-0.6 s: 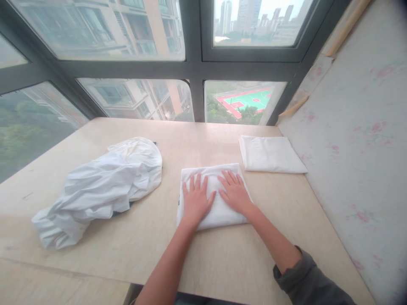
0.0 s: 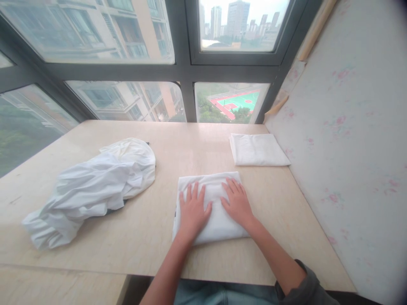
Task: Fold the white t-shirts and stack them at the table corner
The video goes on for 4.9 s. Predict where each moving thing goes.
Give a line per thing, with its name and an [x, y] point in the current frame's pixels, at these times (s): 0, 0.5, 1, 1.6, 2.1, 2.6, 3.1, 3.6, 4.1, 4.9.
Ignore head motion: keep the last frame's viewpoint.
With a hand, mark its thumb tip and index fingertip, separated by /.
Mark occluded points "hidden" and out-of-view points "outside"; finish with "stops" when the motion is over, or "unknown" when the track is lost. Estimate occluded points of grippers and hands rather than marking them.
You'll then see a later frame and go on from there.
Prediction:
white t-shirt with black graphic: [212, 208] [214, 208] [210, 211] [249, 149] [253, 143] [258, 148] stops
crumpled bluish-white t-shirt: [83, 195] [83, 195] [83, 195] [83, 195] [83, 195] [83, 195] [87, 189] [82, 197] [71, 204] [54, 214]
cream-white t-shirt with small lettering: [137, 157] [137, 157] [137, 157] [137, 157] [137, 157] [137, 157] [137, 157] [137, 157] [137, 157] [130, 168]
left hand: [209, 202]/[205, 186] [180, 206]/[173, 201] [183, 207]/[179, 210] [224, 145]/[218, 142] [239, 147]/[233, 139] [226, 164]/[229, 158] [111, 187]/[90, 178] [85, 194]/[81, 191] unknown
right hand: [223, 196]/[222, 184] [245, 199]/[247, 196] [243, 202]/[243, 205] [283, 142]/[282, 140] [272, 148]/[271, 146] [253, 167]/[253, 158] [222, 198]/[216, 190] stops

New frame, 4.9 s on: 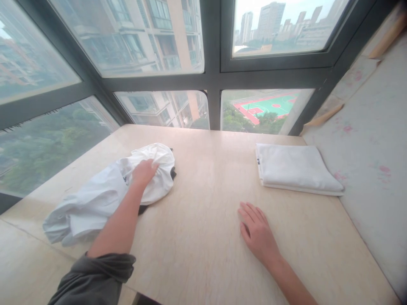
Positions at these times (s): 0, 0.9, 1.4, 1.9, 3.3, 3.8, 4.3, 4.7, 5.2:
cream-white t-shirt with small lettering: [154, 171] [180, 192] [190, 194] [190, 196] [199, 207] [211, 252] [231, 253] [237, 261] [225, 245]
left hand: [160, 157]/[155, 153] [157, 163]/[158, 164] [208, 232]/[209, 232] [184, 235]/[185, 224] [177, 235]/[174, 234] unknown
right hand: [244, 223]/[237, 210] [241, 213]/[239, 200] [217, 193]/[211, 188] [223, 169]/[222, 170] [289, 252]/[288, 251] unknown

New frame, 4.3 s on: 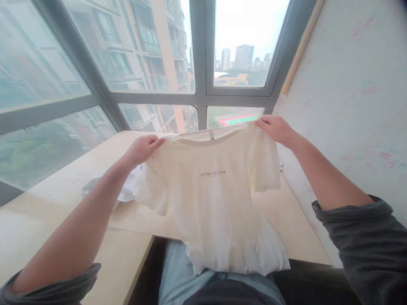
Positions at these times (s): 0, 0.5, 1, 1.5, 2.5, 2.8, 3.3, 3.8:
cream-white t-shirt with small lettering: [216, 203] [220, 210] [211, 199] [203, 189] [210, 186] stops
right hand: [257, 122]/[259, 129] [254, 161]/[264, 167] unknown

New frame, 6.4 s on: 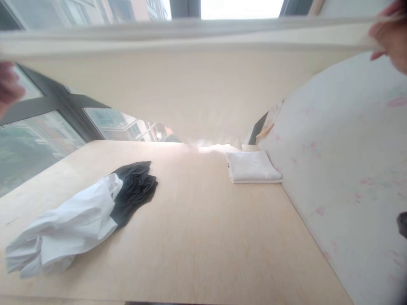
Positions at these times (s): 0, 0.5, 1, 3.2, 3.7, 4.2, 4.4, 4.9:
cream-white t-shirt with small lettering: hidden [213, 202] [214, 215] [200, 207] [199, 207] [202, 200] [201, 198] [201, 197]

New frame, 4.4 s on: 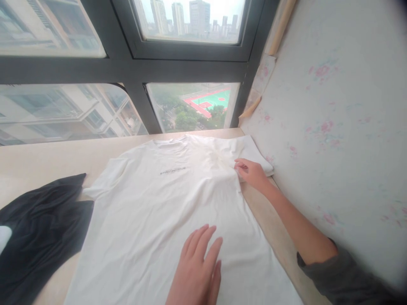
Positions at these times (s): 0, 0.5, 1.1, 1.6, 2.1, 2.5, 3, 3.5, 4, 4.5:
cream-white t-shirt with small lettering: [170, 225] [172, 219] [178, 221] [186, 217] [192, 209] [191, 214] [184, 224] [173, 233] [161, 239] [168, 238]
left hand: [212, 261]/[223, 243] [241, 166]/[239, 162] [195, 169]/[201, 168] [212, 139]/[209, 137] unknown
right hand: [240, 168]/[235, 163] [238, 142]/[240, 145] [208, 140]/[206, 141] [225, 166]/[218, 164] [230, 162]/[223, 162] [235, 167]/[224, 163] [226, 178]/[215, 176] [151, 174]/[143, 175] [110, 169]/[106, 171] [155, 171]/[144, 175]

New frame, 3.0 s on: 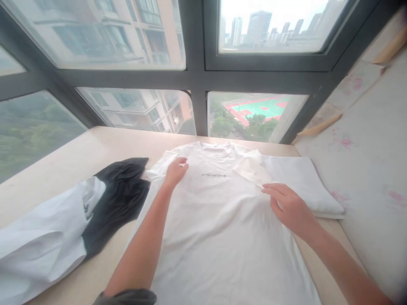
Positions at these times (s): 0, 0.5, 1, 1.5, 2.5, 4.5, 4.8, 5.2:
cream-white t-shirt with small lettering: [216, 229] [203, 232] [192, 232] [199, 235] [199, 246] [193, 237] [190, 241] [188, 242]
left hand: [186, 164]/[187, 160] [155, 172]/[148, 171] [149, 173]/[150, 176] [162, 192]/[167, 189] [105, 285]/[106, 268] unknown
right hand: [274, 198]/[260, 192] [196, 169]/[189, 169] [164, 156]/[161, 156] [198, 167]/[189, 168] [219, 230]/[208, 219] [218, 154]/[218, 152] [221, 160]/[220, 153] [219, 166]/[220, 158]

